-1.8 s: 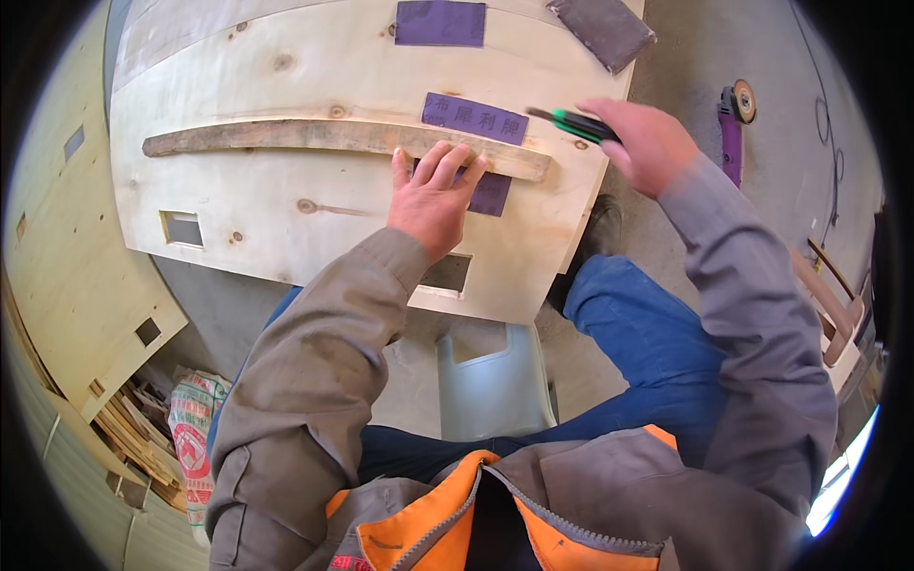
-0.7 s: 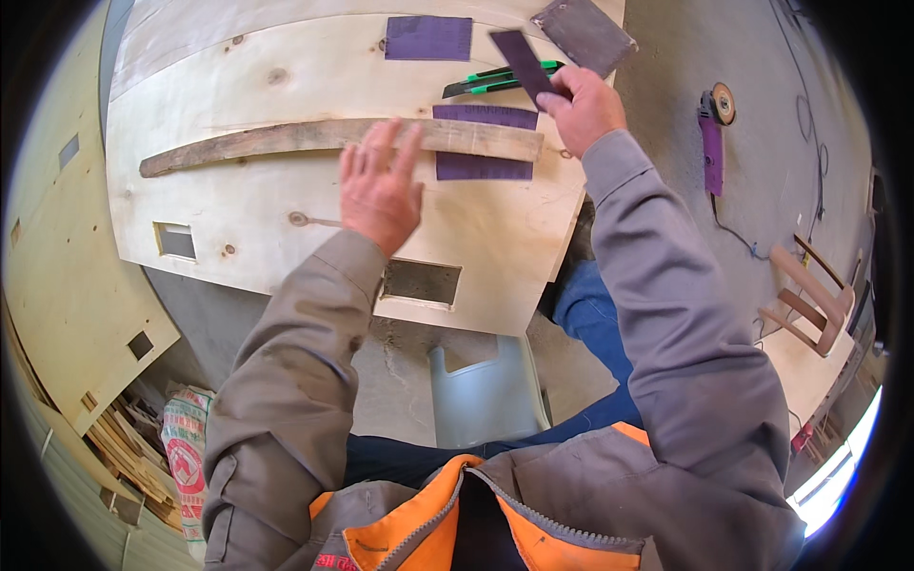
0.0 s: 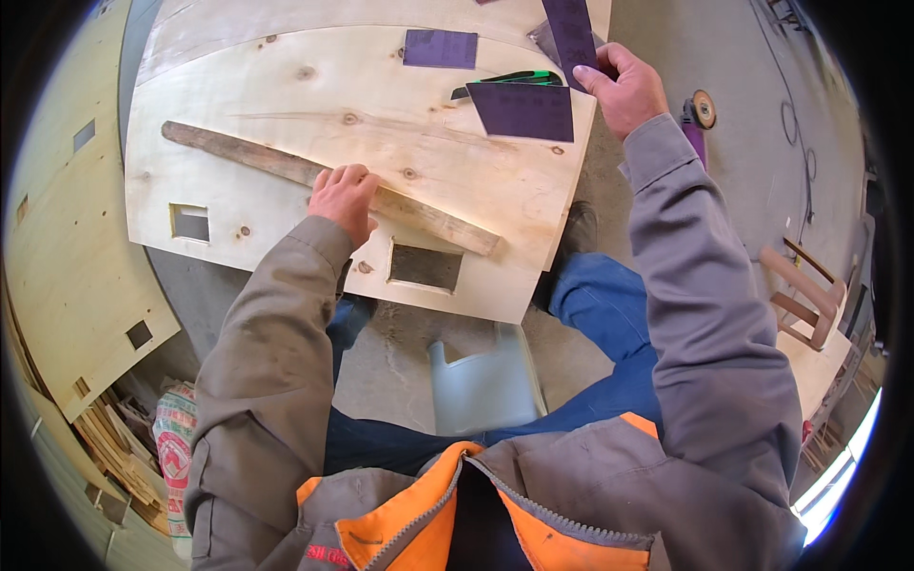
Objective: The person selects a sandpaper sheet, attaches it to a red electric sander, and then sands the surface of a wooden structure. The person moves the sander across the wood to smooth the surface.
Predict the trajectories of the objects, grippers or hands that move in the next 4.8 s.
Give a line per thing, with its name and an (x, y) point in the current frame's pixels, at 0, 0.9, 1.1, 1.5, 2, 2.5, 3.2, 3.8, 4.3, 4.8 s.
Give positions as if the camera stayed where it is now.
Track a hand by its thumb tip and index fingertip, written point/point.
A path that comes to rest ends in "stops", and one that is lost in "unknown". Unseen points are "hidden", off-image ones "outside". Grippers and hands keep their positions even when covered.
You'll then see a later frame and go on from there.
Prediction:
long wooden stick: (336, 181) (307, 170) stops
narrow purple sandpaper strip: (571, 34) (615, 85) (629, 86) (586, 75) (689, 53) (454, 105) stops
large sandpaper sheet, red with purple back: (523, 110) (517, 339) (512, 322) (472, 284) (421, 270) (430, 266) (462, 279) (476, 328) (486, 339) (490, 330)
left hand: (369, 219)/(376, 182) (455, 316)/(447, 290) (441, 297)/(440, 283) (409, 272)/(416, 255) (366, 280)/(370, 268) (372, 290)/(380, 278) (364, 266)/(396, 272) (375, 335)/(402, 319) (427, 373)/(428, 356) (427, 356)/(436, 341)
right hand: (575, 68)/(581, 67) (647, 287)/(652, 268) (659, 217)/(651, 208) (612, 141)/(609, 149) (708, 83)/(703, 94) (566, 142)/(571, 79) (533, 210)/(537, 210) (539, 354)/(532, 333) (542, 360)/(548, 348) (551, 311)/(554, 300)

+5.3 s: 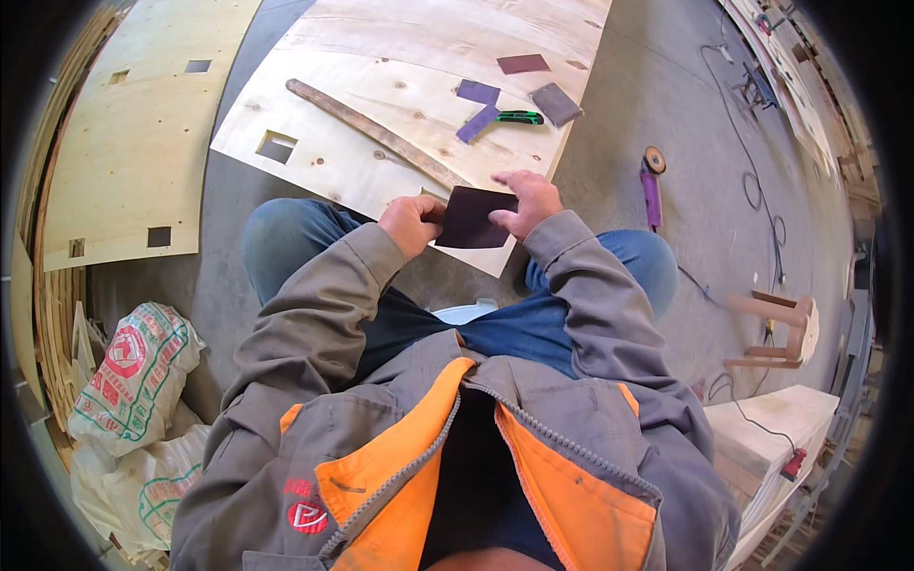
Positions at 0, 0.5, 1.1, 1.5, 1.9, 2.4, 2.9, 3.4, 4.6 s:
large sandpaper sheet, red with purple back: (476, 218) (476, 221) (489, 203) (555, 166) (497, 182) (488, 221) (552, 223) (734, 299) (815, 392)
left hand: (439, 231)/(451, 218) (440, 233)/(439, 223) (431, 200)/(432, 189) (427, 186)/(430, 181) (464, 238)/(462, 231) (458, 284)/(455, 283) (399, 282)/(398, 278) (552, 107)/(540, 104) (750, 196)/(742, 190)
right hand: (494, 213)/(496, 181) (494, 223)/(493, 211) (504, 209)/(506, 198) (570, 170)/(573, 168) (514, 191)/(523, 190) (501, 225)/(509, 233) (563, 235)/(565, 249) (740, 315)/(727, 326) (817, 401)/(807, 408)

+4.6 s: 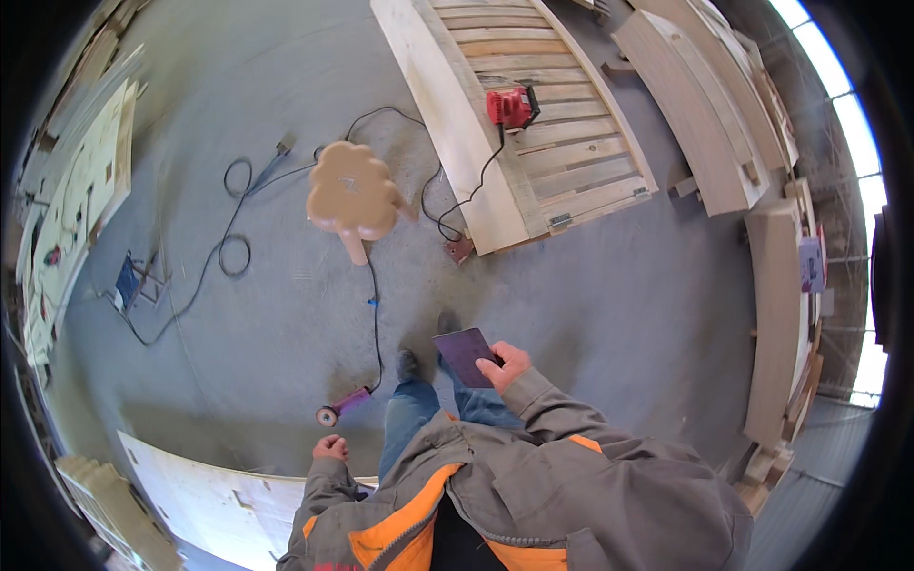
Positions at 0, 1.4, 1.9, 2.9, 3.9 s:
large sandpaper sheet, red with purple back: (467, 357) (541, 187) (535, 156) (470, 154) (463, 144)
left hand: (342, 438)/(338, 435) (453, 116)/(453, 116) (434, 130)/(436, 131) (429, 116)/(434, 117) (458, 125)/(466, 129)
right hand: (478, 362)/(486, 357) (546, 190)/(545, 196) (543, 162)/(545, 164) (475, 163)/(478, 164) (478, 147)/(485, 149)

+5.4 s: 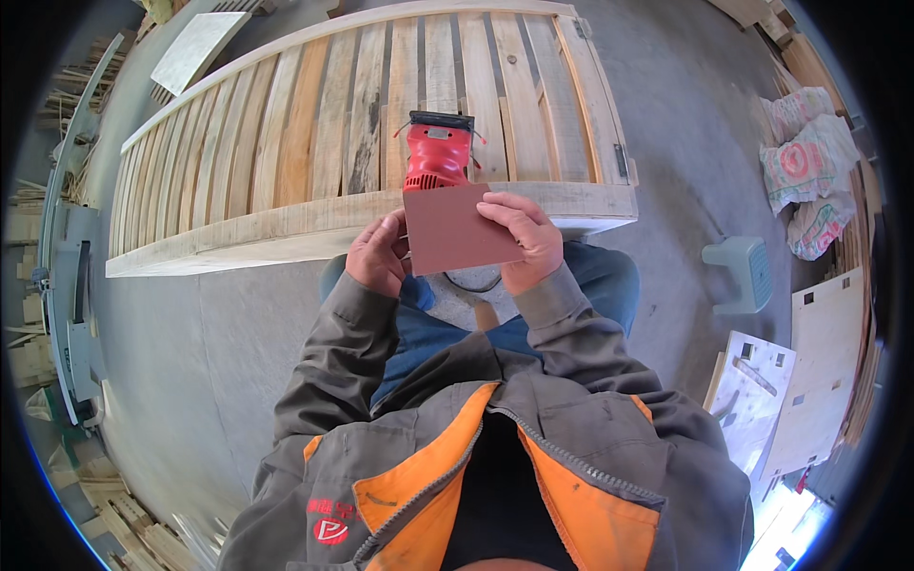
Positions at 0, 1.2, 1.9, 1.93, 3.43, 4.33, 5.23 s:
large sandpaper sheet, red with purple back: (461, 228) (434, 190) (461, 211) (467, 211) (588, 257) (581, 251) (597, 249)
red electric sander: (438, 151) (438, 151) (438, 151) (438, 151) (443, 138) (455, 150) (469, 148)
left hand: (386, 218)/(413, 208) (399, 172)/(401, 159) (401, 191)/(401, 184) (400, 191)/(397, 183) (441, 144)/(442, 141) (443, 155)/(449, 150) (456, 154)/(457, 150)
right hand: (485, 233)/(484, 207) (474, 202)/(468, 172) (490, 228)/(488, 195) (498, 228)/(496, 196) (604, 276)/(616, 258) (597, 270)/(608, 252) (609, 267)/(614, 252)

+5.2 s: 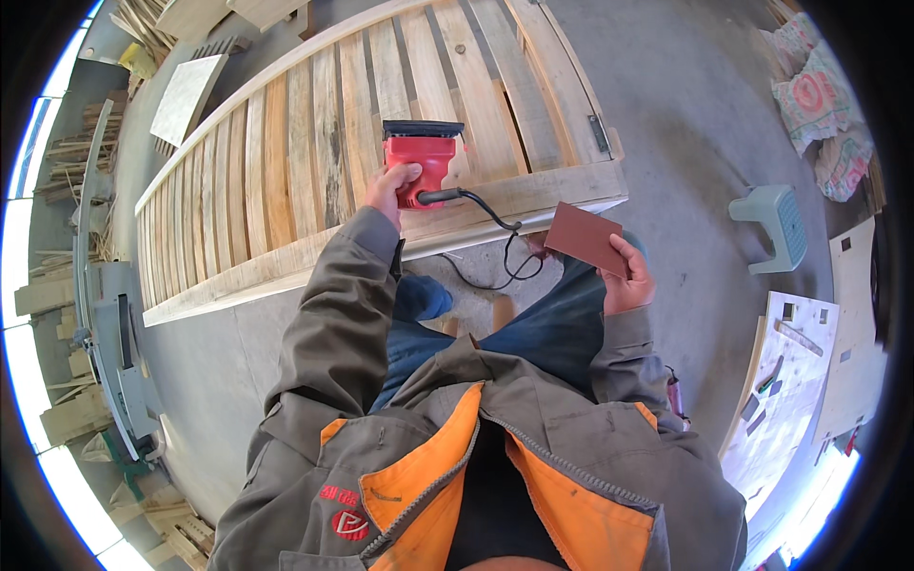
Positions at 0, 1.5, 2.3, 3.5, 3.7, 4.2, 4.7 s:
large sandpaper sheet, red with purple back: (587, 238) (516, 108) (446, 207) (408, 77) (409, 78) (422, 69) (420, 76)
left hand: (414, 169)/(417, 162) (386, 202)/(355, 175) (393, 259)/(392, 245) (339, 137)/(346, 128) (337, 132)/(345, 124) (346, 142)/(354, 135) (352, 133)/(358, 126)
right hand: (601, 258)/(608, 239) (526, 141)/(527, 140) (484, 249)/(500, 205) (423, 97)/(425, 86) (423, 97)/(425, 84) (434, 89)/(438, 82) (431, 92)/(437, 83)

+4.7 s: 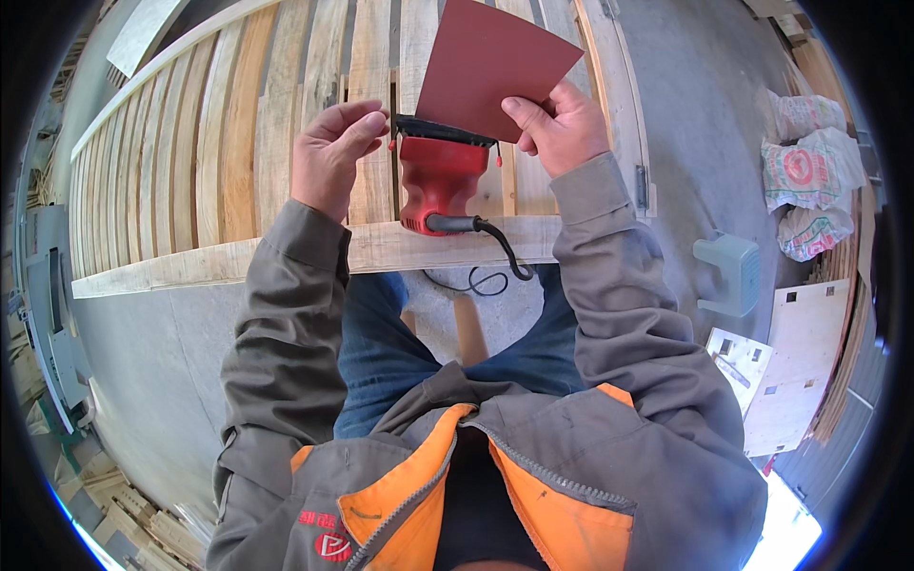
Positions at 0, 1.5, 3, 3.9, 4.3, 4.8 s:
large sandpaper sheet, red with purple back: (493, 69) (464, 72) stops
left hand: (371, 116)/(376, 104) (408, 118)/(399, 117) (395, 114)/(393, 115) stops
right hand: (504, 97)/(508, 85) (503, 132)/(514, 132) (498, 126)/(506, 127) stops

